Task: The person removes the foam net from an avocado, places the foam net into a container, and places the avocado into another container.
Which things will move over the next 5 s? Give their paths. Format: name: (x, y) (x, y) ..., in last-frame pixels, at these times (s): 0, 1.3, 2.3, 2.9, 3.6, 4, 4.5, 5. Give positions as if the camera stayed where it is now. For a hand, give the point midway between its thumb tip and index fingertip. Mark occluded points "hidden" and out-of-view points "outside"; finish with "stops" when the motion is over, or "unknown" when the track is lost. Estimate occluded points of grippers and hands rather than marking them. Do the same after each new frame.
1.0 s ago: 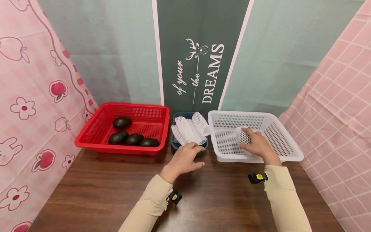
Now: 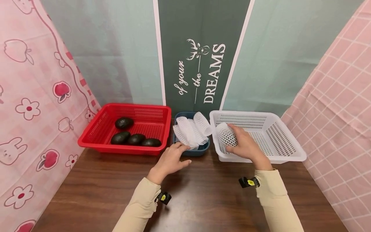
dark green avocado: (228, 139) (207, 147) (193, 158) (189, 166) (188, 164) (190, 165) stops
white foam net sleeve: (226, 137) (205, 146) (191, 157) (188, 165) (186, 164) (188, 164) stops
left hand: (194, 156) (183, 160) (176, 166) (173, 168) (174, 168) (174, 167) (176, 166) (177, 166)
right hand: (232, 136) (210, 147) (199, 160) (194, 167) (195, 165) (198, 163) (203, 162) (206, 165)

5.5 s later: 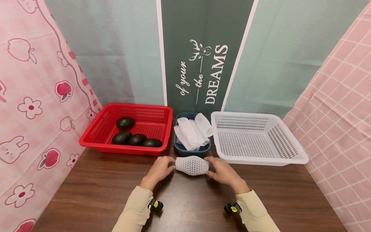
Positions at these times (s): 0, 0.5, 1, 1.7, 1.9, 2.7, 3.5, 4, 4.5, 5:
left hand: (177, 167) (181, 165) (184, 166) (189, 170) (189, 170) (186, 170) stops
right hand: (210, 167) (210, 167) (210, 169) (211, 169) (211, 169) (213, 169) (215, 168) (216, 168) stops

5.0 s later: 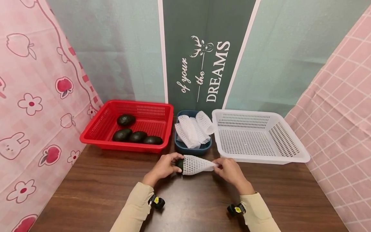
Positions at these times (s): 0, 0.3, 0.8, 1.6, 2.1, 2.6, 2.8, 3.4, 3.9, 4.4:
dark green avocado: (187, 165) (186, 165) (186, 165) (186, 165) (183, 165) (180, 163) (178, 163) (172, 163) (166, 164) (162, 164)
white foam net sleeve: (197, 165) (197, 165) (198, 165) (197, 166) (200, 166) (206, 165) (206, 166) (205, 164) (204, 157) (203, 140)
left hand: (186, 166) (186, 166) (187, 167) (187, 166) (185, 166) (180, 164) (179, 164) (172, 164) (165, 166) (161, 166)
right hand: (218, 168) (218, 168) (214, 166) (212, 167) (216, 167) (223, 167) (224, 167) (224, 167) (223, 160) (220, 144)

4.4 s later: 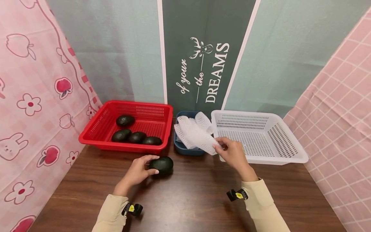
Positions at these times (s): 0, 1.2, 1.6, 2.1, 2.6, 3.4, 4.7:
dark green avocado: (162, 165) (152, 165) (151, 165) (149, 165) (149, 166) (145, 155) (149, 137)
white foam net sleeve: (203, 140) (201, 122) (196, 125) stops
left hand: (161, 167) (151, 167) (150, 167) (149, 168) (148, 169) (143, 159) (147, 137)
right hand: (219, 145) (211, 126) (204, 127) (203, 130) (204, 133) (195, 138) (177, 145)

